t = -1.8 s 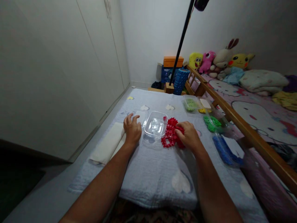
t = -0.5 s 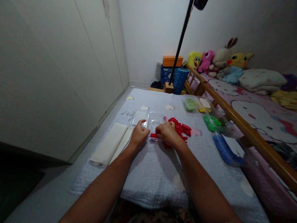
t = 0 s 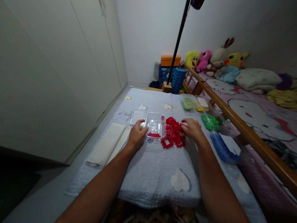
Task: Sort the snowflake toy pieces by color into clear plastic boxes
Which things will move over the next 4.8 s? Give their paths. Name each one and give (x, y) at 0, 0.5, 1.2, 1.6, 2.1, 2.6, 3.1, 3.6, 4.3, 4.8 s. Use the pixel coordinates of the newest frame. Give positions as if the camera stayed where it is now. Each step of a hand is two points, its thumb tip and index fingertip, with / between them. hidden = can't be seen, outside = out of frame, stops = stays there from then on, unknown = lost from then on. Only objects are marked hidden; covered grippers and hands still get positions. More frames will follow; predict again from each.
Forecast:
red square frame toy piece: hidden (182, 120) (157, 130) (154, 129) stops
small red toy piece: hidden hidden hidden hidden hidden (174, 123) (160, 131) (160, 134) stops
small red snowflake piece: hidden hidden hidden hidden hidden hidden hidden hidden (173, 125) (165, 125)
right hand: (182, 125)/(180, 122) (184, 121)/(182, 120) (162, 128)/(158, 128) (172, 122)/(168, 122) (178, 126)/(174, 123) (173, 122)/(169, 122) (162, 130)/(159, 131) (178, 125)/(175, 123) (175, 127)/(171, 125) (168, 127)/(164, 126)

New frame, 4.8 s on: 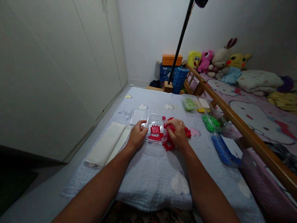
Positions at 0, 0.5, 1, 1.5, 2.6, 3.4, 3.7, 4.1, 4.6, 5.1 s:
small red snowflake piece: (167, 126) (162, 132) stops
small red snowflake piece: hidden hidden hidden hidden (170, 121) (169, 117) (159, 126) stops
right hand: (169, 128)/(165, 127) (167, 127)/(164, 127) (170, 121)/(167, 120) (171, 119)/(169, 117) (170, 118)/(167, 116) (170, 118)/(167, 116) (160, 128)/(156, 126) (165, 125)/(160, 122) (180, 133)/(178, 128) (174, 128)/(172, 124)

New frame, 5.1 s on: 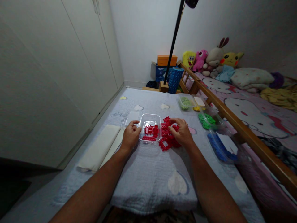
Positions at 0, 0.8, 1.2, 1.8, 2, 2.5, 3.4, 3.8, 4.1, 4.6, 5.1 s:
red snowflake piece: (174, 128) (153, 130) (152, 132) (152, 132) (152, 132) hidden hidden hidden hidden hidden hidden
red snowflake piece: hidden hidden hidden (169, 131) (172, 127) (154, 124) (153, 128) (153, 128) (153, 128) (153, 128) hidden
red square frame toy piece: hidden hidden hidden hidden hidden hidden hidden hidden (180, 129) (164, 125) (153, 129)
right hand: (170, 127)/(167, 123) (158, 130)/(154, 129) (171, 130)/(168, 128) (168, 132)/(167, 131) (171, 128)/(169, 127) (156, 129)/(155, 127) (181, 127)/(179, 124) (180, 128)/(177, 125) (181, 130)/(178, 129) (163, 127)/(159, 126) (157, 130)/(153, 130)

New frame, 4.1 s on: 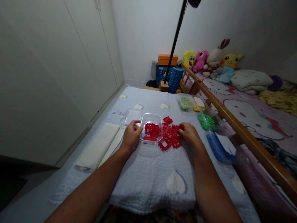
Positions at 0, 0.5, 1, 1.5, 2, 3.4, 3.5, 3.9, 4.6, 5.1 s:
red square frame toy piece: (179, 129) (164, 125) (152, 129) (149, 125) stops
red snowflake piece: hidden hidden hidden hidden (174, 125) (155, 130) stops
right hand: (181, 130)/(178, 129) (163, 127)/(159, 125) (156, 129)/(152, 130) (152, 132)/(149, 134) (175, 124)/(171, 122) (160, 129)/(154, 129) (159, 130)/(153, 130) (169, 124)/(164, 121) (166, 128)/(166, 127) (170, 121)/(170, 122)

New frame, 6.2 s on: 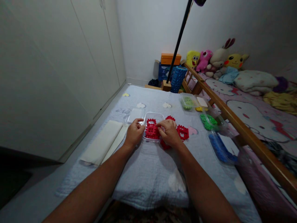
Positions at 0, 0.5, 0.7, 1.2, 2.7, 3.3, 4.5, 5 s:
red snowflake piece: hidden hidden hidden (169, 127) (160, 121) (158, 128) (155, 128) (157, 129)
right hand: (159, 128)/(154, 127) (165, 126)/(160, 124) (173, 122)/(167, 121) (167, 127)/(167, 123) (161, 126)/(158, 124) (155, 129)/(153, 126) (155, 124)/(153, 125) (174, 119)/(172, 117)

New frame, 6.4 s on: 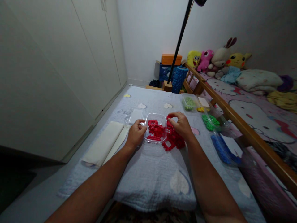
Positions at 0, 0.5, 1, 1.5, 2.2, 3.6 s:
red snowflake piece: (169, 122) (156, 128) (156, 129) (156, 129) hidden hidden
red toothed toy piece: hidden hidden (171, 124) (172, 115) (154, 123) (153, 122)
right hand: (169, 119)/(166, 118) (158, 127)/(155, 125) (171, 124)/(173, 120) (171, 119)/(172, 117) (155, 125)/(154, 123) (173, 132)/(173, 131)

